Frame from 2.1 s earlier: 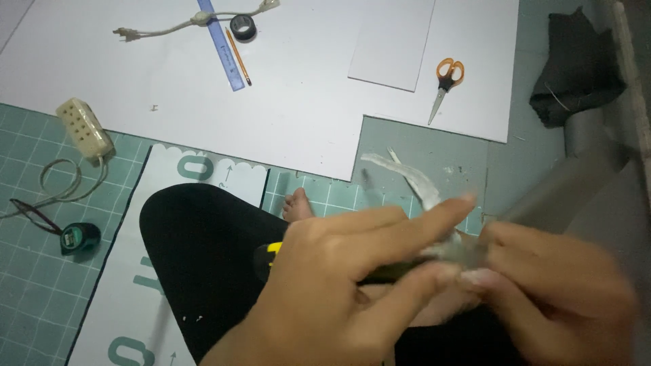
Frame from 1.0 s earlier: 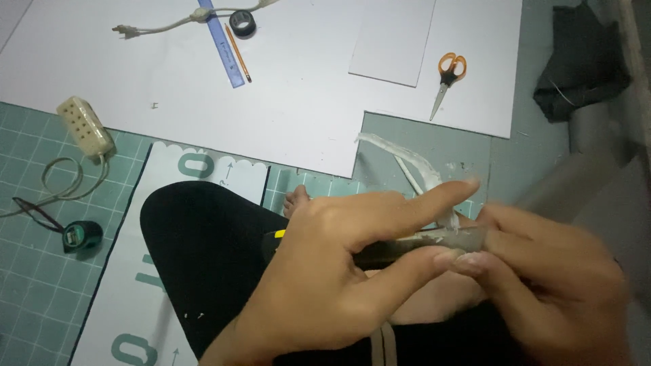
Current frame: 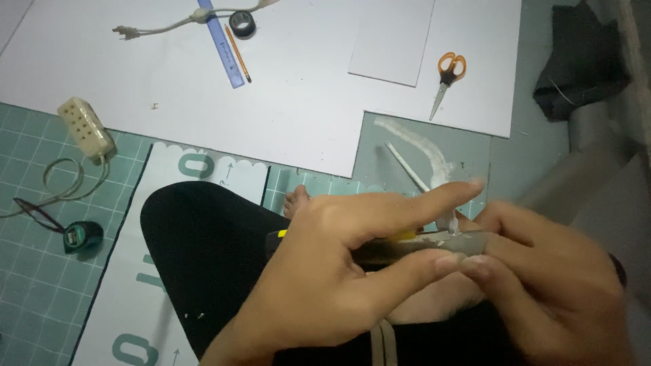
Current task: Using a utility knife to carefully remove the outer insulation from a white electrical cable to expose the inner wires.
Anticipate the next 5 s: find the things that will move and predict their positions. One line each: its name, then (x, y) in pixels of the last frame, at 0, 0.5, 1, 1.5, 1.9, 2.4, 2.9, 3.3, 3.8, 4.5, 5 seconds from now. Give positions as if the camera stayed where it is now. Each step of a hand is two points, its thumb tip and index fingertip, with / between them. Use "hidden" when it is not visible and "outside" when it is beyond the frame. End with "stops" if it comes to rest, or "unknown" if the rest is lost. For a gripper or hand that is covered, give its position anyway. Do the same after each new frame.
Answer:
yellow and black utility knife: (376, 250) (376, 236) (381, 186) (295, 167) (268, 162) (271, 162) (234, 152) (219, 148) (265, 151) (234, 151) (237, 146)
long white flat cable: (446, 216) (437, 174) (447, 201) (402, 181) (403, 168) (408, 158) (387, 152) (372, 141) (382, 133) (354, 137) (349, 129)
left hand: (452, 263)/(472, 184) (439, 233)/(458, 186) (443, 189)/(440, 150) (321, 117)/(325, 85) (282, 107)/(281, 70) (278, 104)/(278, 66) (223, 81)/(210, 55) (202, 77)/(187, 54) (276, 101)/(239, 44) (270, 98)/(241, 81) (261, 88)/(243, 73)
right hand: (467, 261)/(458, 283) (455, 249)/(450, 263) (443, 237)/(418, 191) (455, 255)/(433, 214) (495, 215)/(465, 201) (520, 184)/(470, 199) (527, 186)/(459, 213) (522, 181)/(457, 194) (517, 180)/(453, 173) (532, 191)/(479, 221) (532, 178)/(466, 201)

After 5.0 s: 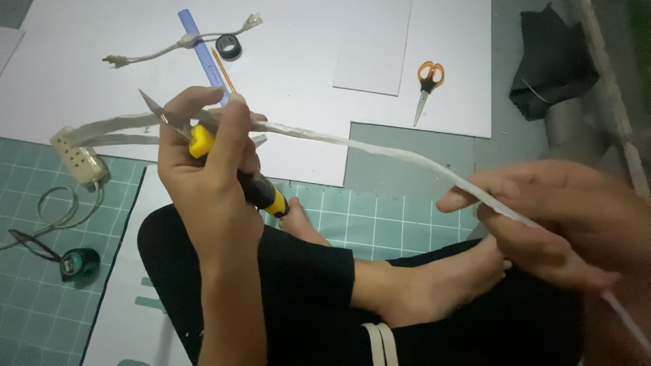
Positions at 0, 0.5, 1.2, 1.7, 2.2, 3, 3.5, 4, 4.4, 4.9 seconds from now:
yellow and black utility knife: (219, 161) (312, 175) (350, 195) (357, 211) (357, 211) (357, 211) (357, 211) (356, 207) (351, 206) (335, 193)
long white flat cable: (325, 138) (344, 144) (305, 122) (294, 115) stops
left hand: (238, 105)/(221, 92) (367, 160)/(345, 139) (407, 193)/(349, 76) (430, 207)/(360, 82) (430, 205)/(366, 87) (427, 203)/(375, 85) (427, 208)/(380, 92) (423, 200)/(393, 98) (421, 200)/(398, 106) (400, 184)/(388, 103)
right hand: (505, 174)/(446, 201) (460, 181)/(408, 181) (468, 174)/(406, 151) (466, 189)/(408, 161) (470, 190)/(412, 163) (465, 199)/(416, 161) (469, 202)/(421, 167) (466, 200)/(414, 169) (468, 199)/(413, 172) (461, 197)/(404, 166)

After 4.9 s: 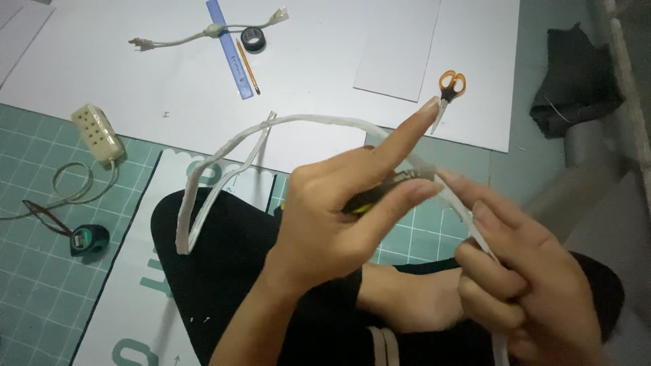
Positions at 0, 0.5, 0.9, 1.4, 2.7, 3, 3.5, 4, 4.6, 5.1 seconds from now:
yellow and black utility knife: (366, 198) (376, 211) (353, 176) (345, 150) (318, 147) (387, 217) (405, 261) (397, 259) (394, 253) (389, 218)
long white flat cable: (320, 119) (322, 116) (324, 109) (326, 110) (285, 77) (272, 54) (266, 32) (280, 30) (244, 37) (296, 48)
left hand: (434, 195)/(429, 113) (446, 214)/(428, 101) (413, 159)/(415, 117) (390, 132)/(386, 120) (366, 130)/(349, 78) (451, 215)/(454, 144) (483, 270)/(440, 136) (477, 262)/(439, 132) (480, 260)/(465, 130) (464, 222)/(457, 132)
right hand: (489, 212)/(431, 176) (490, 203)/(434, 170) (482, 189)/(421, 162) (459, 180)/(399, 157) (489, 239)/(438, 240) (498, 224)/(467, 270) (518, 235)/(437, 230) (517, 251)/(451, 216) (512, 250)/(456, 200) (504, 240)/(445, 196)

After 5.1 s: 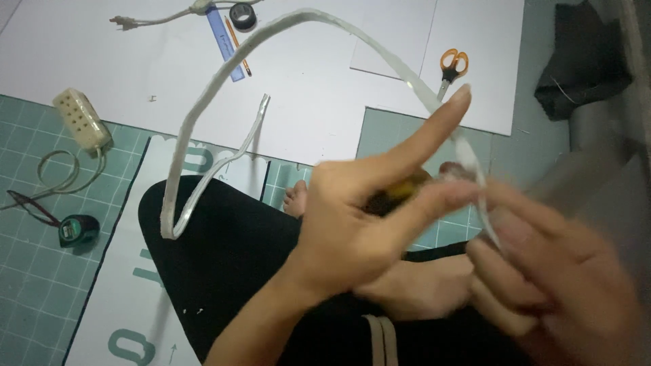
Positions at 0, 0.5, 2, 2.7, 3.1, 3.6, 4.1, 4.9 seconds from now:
yellow and black utility knife: (389, 196) (395, 223) (392, 222) (381, 195) (396, 229) (393, 224) (393, 227) (385, 217)
long white flat cable: (290, 18) (252, 6) (287, 10) (302, 48) (296, 12) (295, 9) (288, 5) (289, 6)
left hand: (467, 198)/(461, 104) (475, 250)/(484, 120) (467, 247)/(489, 128) (456, 206)/(476, 136) (467, 244)/(490, 138) (469, 247)/(493, 154) (469, 250)/(500, 157) (456, 239)/(482, 153)
right hand: (506, 220)/(446, 177) (504, 232)/(451, 174) (496, 243)/(456, 182) (504, 248)/(455, 200) (505, 233)/(451, 197) (502, 242)/(464, 198) (497, 254)/(450, 209) (483, 240)/(432, 241)

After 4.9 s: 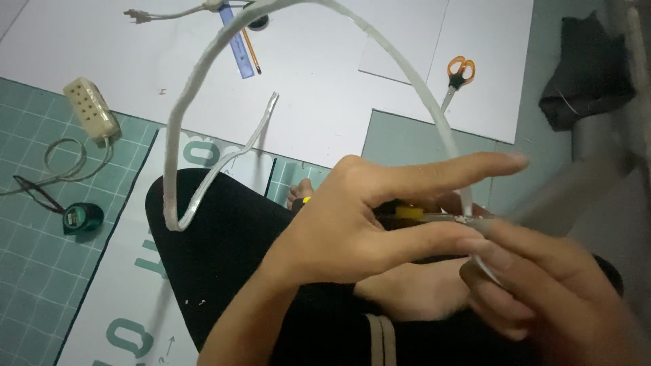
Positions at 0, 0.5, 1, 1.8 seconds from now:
yellow and black utility knife: (397, 217) (309, 144) (302, 136) (376, 177)
long white flat cable: (305, 2) (332, 40) (372, 109) (430, 170)
left hand: (468, 241)/(497, 156) (386, 156)/(333, 41) (359, 117)/(329, 123) (438, 172)/(411, 155)
right hand: (490, 244)/(439, 243) (558, 211)/(500, 189) unknown

